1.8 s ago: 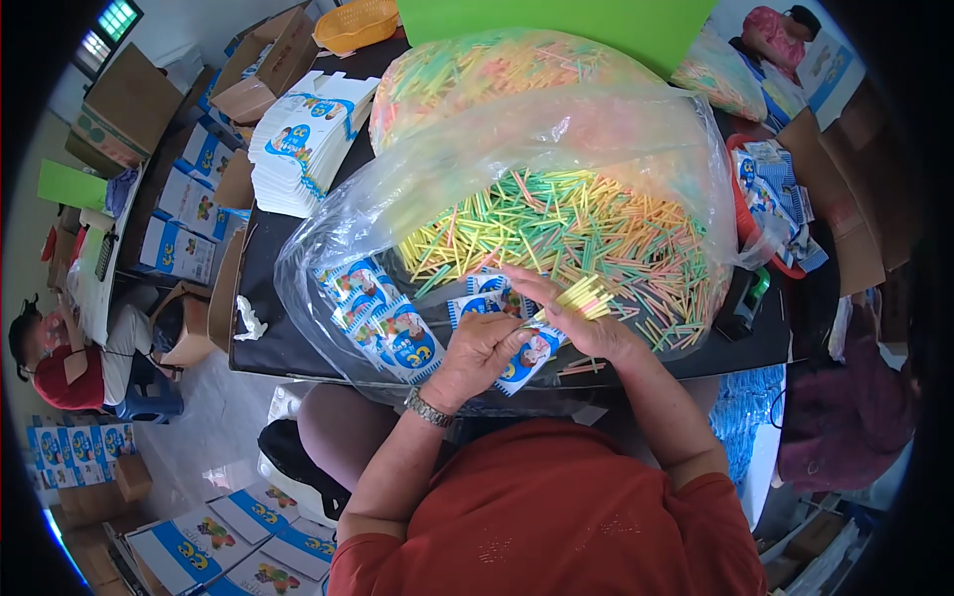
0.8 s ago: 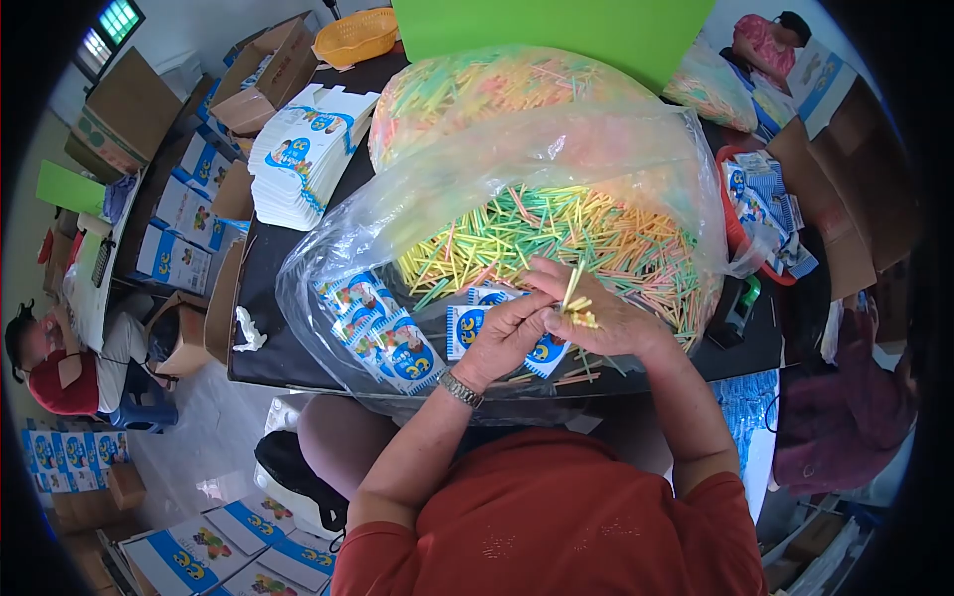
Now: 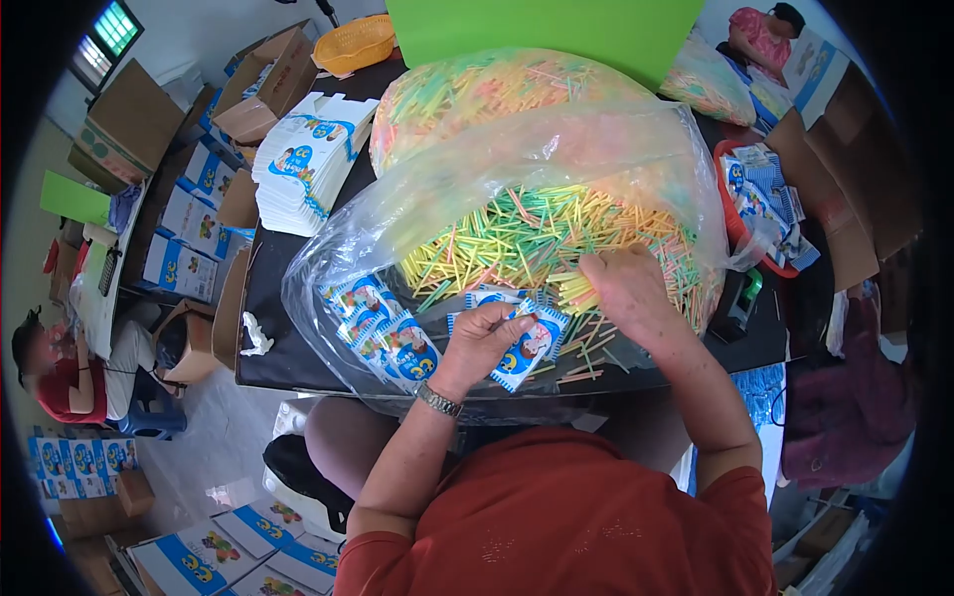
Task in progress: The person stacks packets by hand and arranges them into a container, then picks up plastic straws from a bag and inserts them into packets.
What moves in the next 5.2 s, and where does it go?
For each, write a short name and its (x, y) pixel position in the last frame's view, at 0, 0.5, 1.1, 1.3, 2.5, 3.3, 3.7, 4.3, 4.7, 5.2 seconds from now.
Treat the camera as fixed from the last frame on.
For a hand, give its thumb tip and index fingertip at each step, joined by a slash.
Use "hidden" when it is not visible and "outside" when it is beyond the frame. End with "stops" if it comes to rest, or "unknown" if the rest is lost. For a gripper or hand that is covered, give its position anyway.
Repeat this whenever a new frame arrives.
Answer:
blue and white printed packet: (522, 350) (525, 350) (523, 357) (523, 356) (525, 358) (549, 327) (527, 332) (423, 369) (402, 342) (398, 343)
bunch of mostly yellow straws: (578, 289) (565, 295) (558, 311) (566, 321) (564, 322) hidden hidden hidden hidden hidden
left hand: (527, 324)/(530, 318) (524, 322)/(528, 320) (521, 324)/(527, 325) (519, 323)/(526, 329) (524, 329)/(531, 332) (544, 308)/(555, 300) (517, 336)/(516, 326) (432, 379)/(419, 365) (399, 357)/(394, 329) (497, 355)/(494, 332)
right hand: (595, 282)/(597, 276) (589, 280)/(592, 276) (585, 306)/(588, 304) (590, 312)/(596, 310) (588, 313)/(594, 308) (611, 288)/(598, 236) (563, 349)/(553, 327) (448, 370)/(448, 366) (560, 258)/(552, 249) (567, 248)/(557, 239)

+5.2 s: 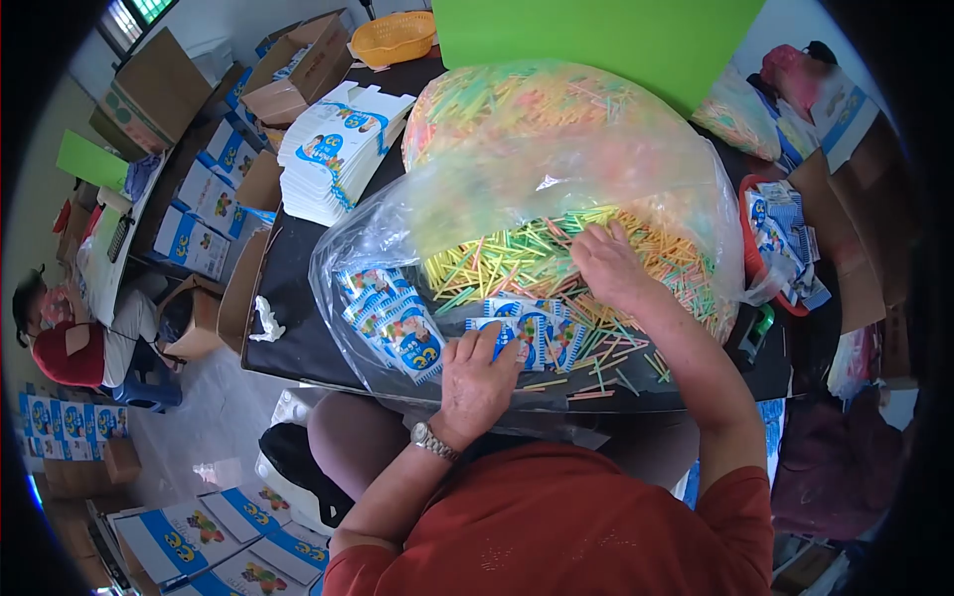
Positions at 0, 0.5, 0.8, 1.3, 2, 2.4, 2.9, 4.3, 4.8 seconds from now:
blue and white printed packet: (507, 340) (507, 340) (507, 340) (507, 340) (507, 340) (507, 340) (534, 346) (558, 372) (562, 364)
bunch of green and yellow straws: (590, 238) (567, 252) (533, 254) (571, 298) (577, 324) (598, 330) (621, 337) (600, 325) (581, 340)
left hand: (516, 366)/(516, 343) (587, 261)/(582, 246) (530, 232)/(549, 235) (556, 266)/(579, 267) (591, 332)/(604, 330) (600, 395)/(608, 369) (530, 333)/(523, 329) (554, 350)/(548, 350) (550, 349)/(552, 342)
right hand: (592, 266)/(583, 257) (565, 287)/(551, 278) (579, 273)/(588, 225) (571, 323)/(582, 253) (589, 369)/(593, 287) (599, 393)/(593, 375) (625, 339)/(621, 328) (606, 333)/(606, 319) (599, 351)/(593, 335)

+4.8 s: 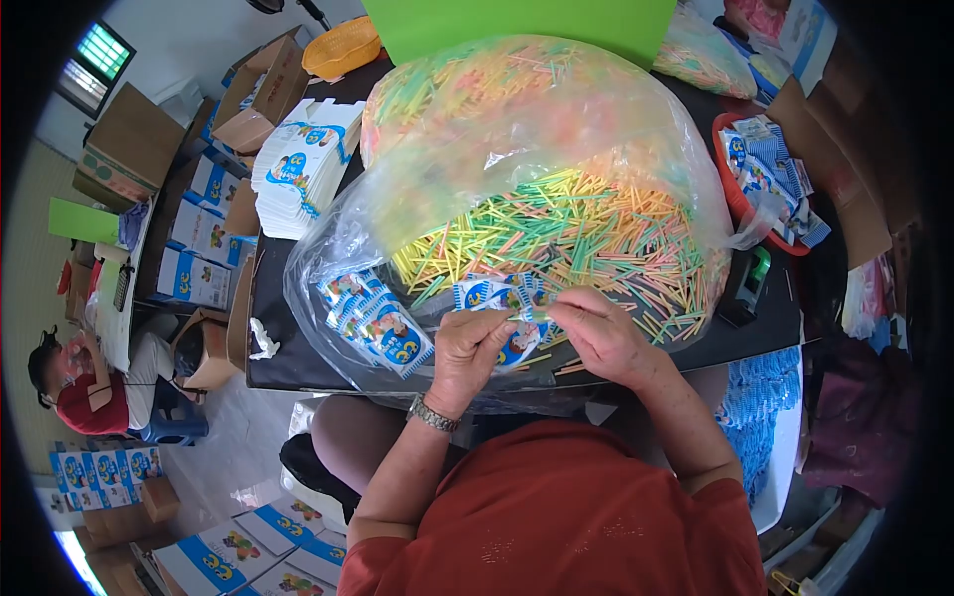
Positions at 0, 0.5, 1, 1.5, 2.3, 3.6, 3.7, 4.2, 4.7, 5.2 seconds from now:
blue and white printed packet: (514, 341) (536, 354) (531, 338) (526, 332) (509, 352) (413, 343) stops
bunch of green and yellow straws: (543, 313) (547, 332) (553, 311) (547, 295) (520, 331) hidden hidden hidden hidden hidden
single green straw: hidden hidden hidden (592, 281) (528, 328) hidden hidden hidden hidden hidden
bunch of yellow and green straws: hidden hidden hidden hidden hidden hidden (499, 219) (516, 214) (518, 249) (566, 329)
left hand: (516, 326)/(516, 319) (534, 346)/(535, 335) (521, 331)/(524, 322) (512, 325)/(514, 317) (499, 344)/(499, 341) (411, 351)/(392, 329) (426, 351)/(409, 329) (540, 215)/(552, 213) (519, 248)/(539, 248) (579, 355)/(583, 316)
right hand: (566, 322)/(553, 306) (574, 348)/(561, 330) (583, 264)/(574, 252) (595, 289)/(592, 276) (530, 349)/(520, 329) (486, 238)/(486, 232) (495, 232)/(493, 226) (530, 247)/(521, 224) (547, 285)/(532, 207) (575, 348)/(576, 340)

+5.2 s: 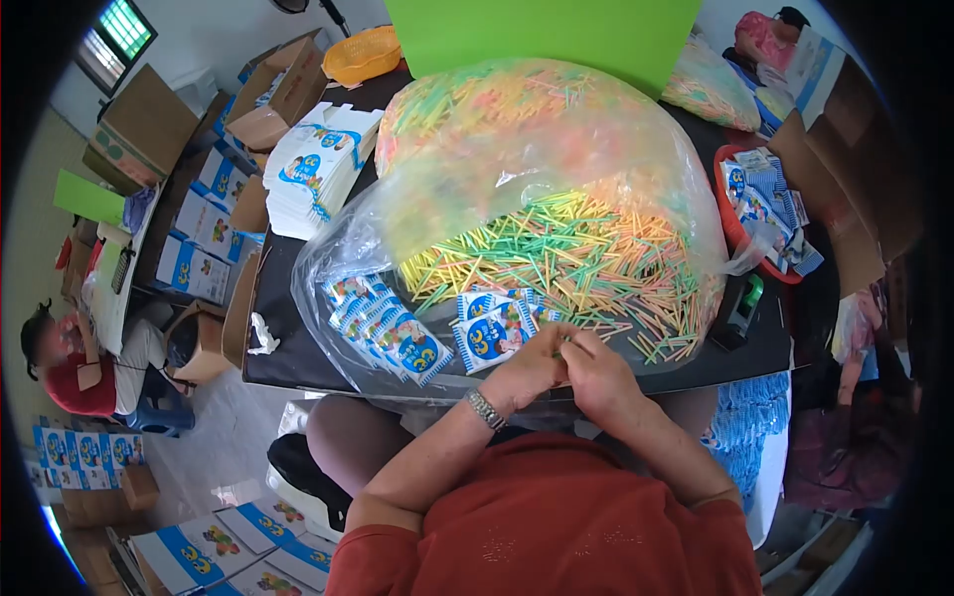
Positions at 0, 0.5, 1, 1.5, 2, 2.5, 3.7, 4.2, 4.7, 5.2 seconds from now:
blue and white printed packet: (493, 337) (508, 332) (512, 335) (521, 324) (535, 337) (523, 354) (503, 367) (419, 350) stops
bunch of yellow and green straws: (565, 343) (569, 316) (553, 306) (575, 294) (568, 295) (568, 294) (506, 356) hidden hidden hidden
left hand: (576, 369)/(581, 332) (508, 327)/(499, 314) (508, 317)/(503, 312) (518, 313)/(521, 301) (529, 329)/(520, 332) (524, 340)/(517, 345) (489, 373)/(495, 346) (427, 376)/(413, 351) (497, 361)/(507, 338) (561, 230)/(556, 216)
right hand: (572, 362)/(574, 353) (579, 312)/(575, 300) (552, 323)/(544, 309) (587, 298)/(578, 287) (582, 305)/(577, 291) (584, 302)/(579, 284) (539, 393)/(539, 327) (441, 337)/(440, 328) (530, 264)/(527, 255) (550, 261)/(535, 242)

